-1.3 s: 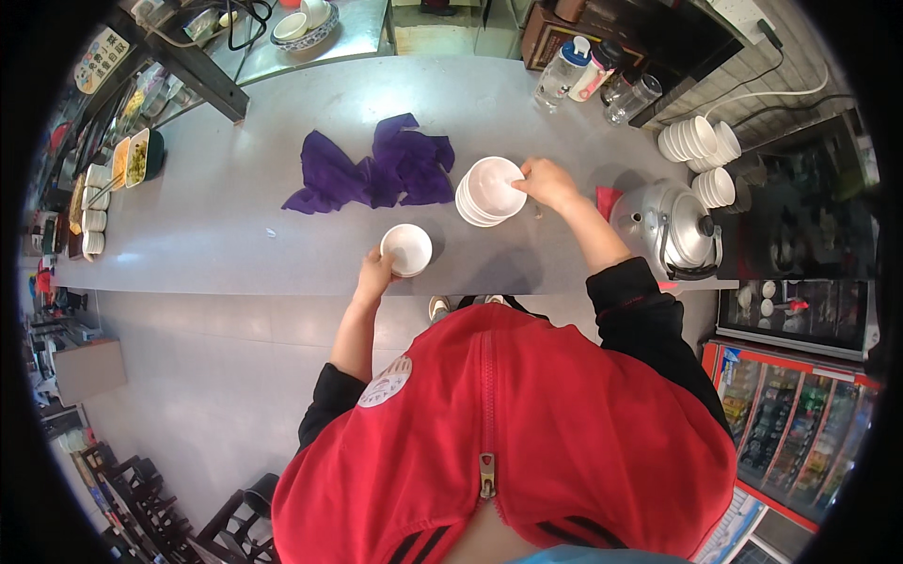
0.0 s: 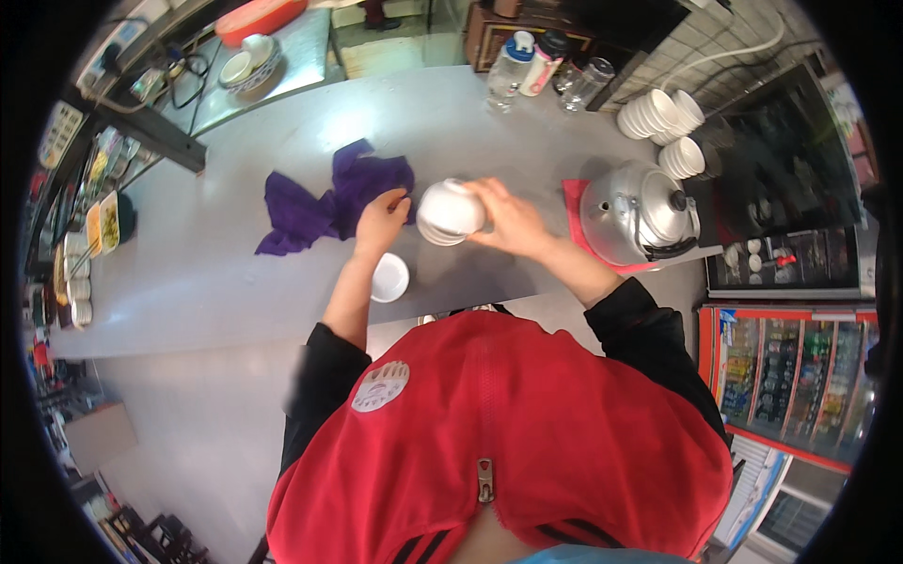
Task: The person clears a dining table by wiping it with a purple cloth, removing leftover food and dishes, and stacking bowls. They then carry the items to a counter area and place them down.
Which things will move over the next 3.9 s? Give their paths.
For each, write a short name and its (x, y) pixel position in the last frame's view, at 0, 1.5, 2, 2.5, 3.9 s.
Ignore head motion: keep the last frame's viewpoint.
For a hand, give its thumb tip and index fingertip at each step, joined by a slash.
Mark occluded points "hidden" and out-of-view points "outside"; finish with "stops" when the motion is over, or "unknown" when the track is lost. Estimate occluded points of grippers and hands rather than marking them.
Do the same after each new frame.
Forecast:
white bowl: (453, 207) (694, 152) stops
white bowl: (439, 228) (453, 212) (457, 212) (448, 191) (457, 174)
left hand: (406, 200)/(403, 193) (421, 203)/(418, 200) (432, 202)/(429, 194) (416, 195)/(425, 200) (412, 221)/(418, 226)
right hand: (473, 236)/(468, 189) (528, 190)/(528, 174) (479, 196)/(483, 188) (477, 174)/(480, 170) (491, 179)/(495, 147)

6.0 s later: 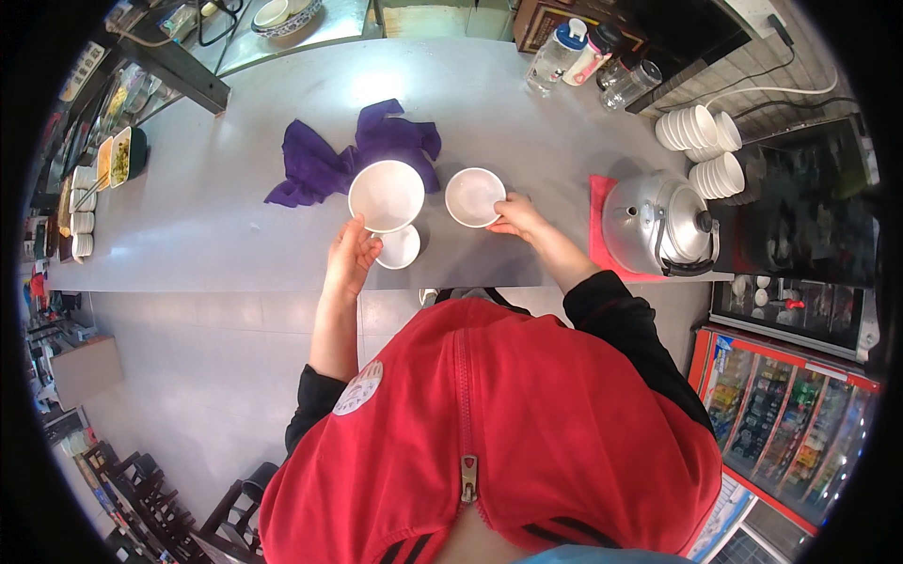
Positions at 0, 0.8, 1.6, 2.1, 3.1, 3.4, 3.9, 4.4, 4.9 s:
white bowl: (387, 196) (498, 183) (551, 179) (536, 183) (690, 343) (722, 344) (755, 296) (758, 292) (732, 303)
white bowl: (476, 197) (527, 148) (624, 146) (707, 122) stops
left hand: (356, 215)/(368, 218) (470, 181)/(470, 187) (506, 178)/(508, 185) (487, 188)/(490, 195) (643, 315)/(630, 311) (618, 304)/(607, 303) (572, 304)/(557, 301) (573, 314)/(557, 310) (523, 294)/(523, 296)
right hand: (495, 208)/(490, 203) (551, 193)/(569, 143) (638, 175)/(646, 157) (713, 132)/(712, 138) (677, 357)/(665, 348) (712, 352)/(705, 350) (739, 298)/(753, 298) (741, 293)/(759, 291) (731, 314)/(720, 308)

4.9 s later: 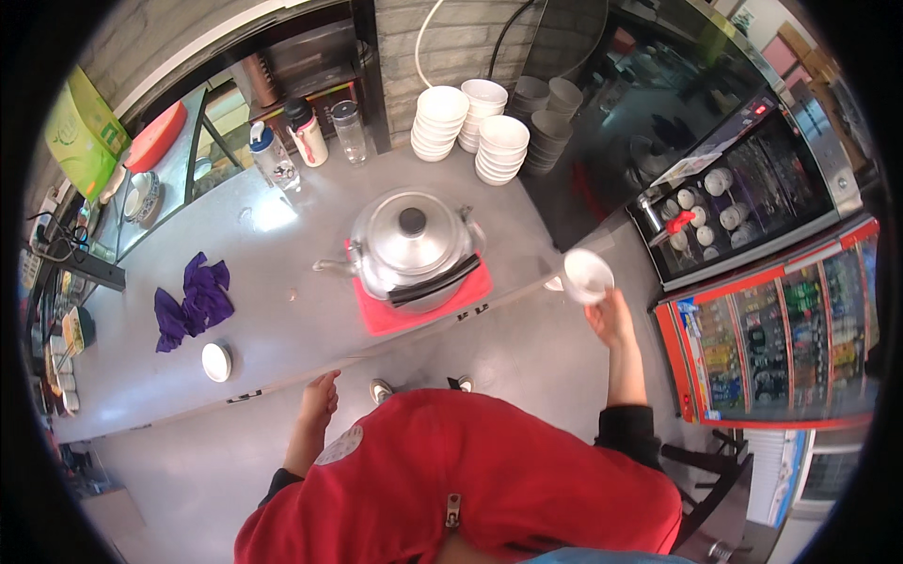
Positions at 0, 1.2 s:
white bowl: (587, 276) (391, 161)
left hand: (330, 373)/(339, 375) (234, 369)/(233, 367)
right hand: (611, 287)/(597, 287) (371, 327)/(363, 326)

